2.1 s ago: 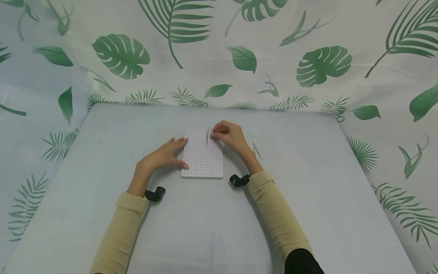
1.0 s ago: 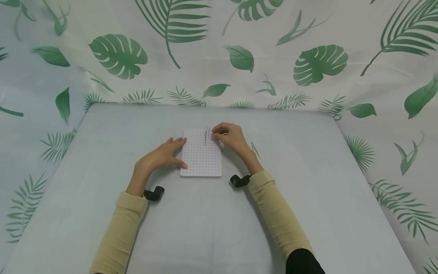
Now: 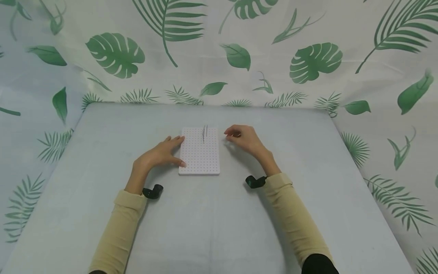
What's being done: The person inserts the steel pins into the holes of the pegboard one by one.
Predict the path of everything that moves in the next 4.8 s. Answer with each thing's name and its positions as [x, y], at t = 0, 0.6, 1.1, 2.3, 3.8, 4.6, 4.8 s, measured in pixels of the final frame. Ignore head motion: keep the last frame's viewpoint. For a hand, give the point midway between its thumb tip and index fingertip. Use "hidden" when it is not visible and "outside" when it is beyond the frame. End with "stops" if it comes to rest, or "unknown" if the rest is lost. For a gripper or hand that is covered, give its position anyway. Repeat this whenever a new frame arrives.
steel pin: hidden hidden hidden [251, 145] [241, 137] [229, 137] [226, 136]
right hand: [233, 136] [246, 139] [256, 143] [258, 146] [247, 135] [236, 133] [233, 132]

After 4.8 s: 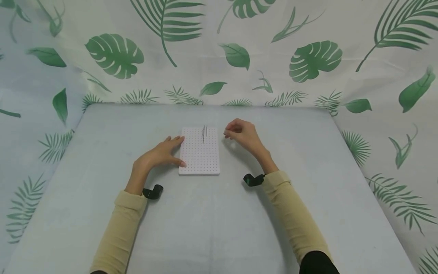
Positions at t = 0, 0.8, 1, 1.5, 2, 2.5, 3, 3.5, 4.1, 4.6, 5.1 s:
steel pin: [226, 135] [213, 134] [212, 134] [209, 133] stops
right hand: [233, 132] [222, 129] [220, 128] [217, 129] [216, 131] [216, 133] [220, 133] [231, 134] [246, 138] [259, 141] [263, 146]

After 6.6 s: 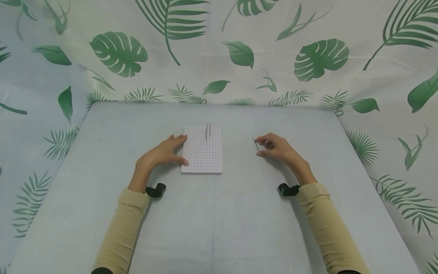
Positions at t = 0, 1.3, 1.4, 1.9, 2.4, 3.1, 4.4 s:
steel pin: [257, 147] [260, 143] [259, 142] [251, 140] [242, 139] [227, 137] [215, 136]
right hand: [264, 148] [267, 140] [266, 140] [256, 137] [248, 136] [235, 134] [225, 131]

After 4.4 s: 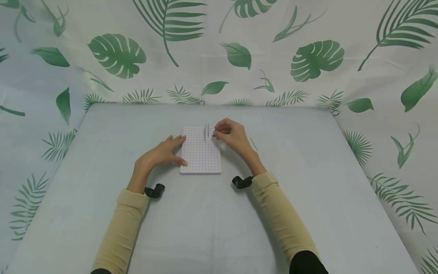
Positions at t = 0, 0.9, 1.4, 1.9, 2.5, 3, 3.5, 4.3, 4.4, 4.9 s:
right hand: [223, 131] [220, 134] [218, 134] [219, 135] [230, 137] [240, 138] [259, 138] [260, 142] stops

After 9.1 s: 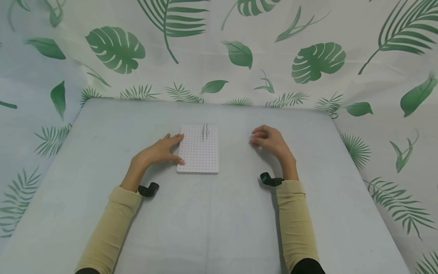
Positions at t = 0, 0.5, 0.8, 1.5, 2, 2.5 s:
steel pin: [252, 139] [244, 136] [237, 136] [219, 137] [212, 138] [209, 139]
right hand: [259, 137] [252, 132] [247, 130] [230, 132] [222, 135] [220, 136]

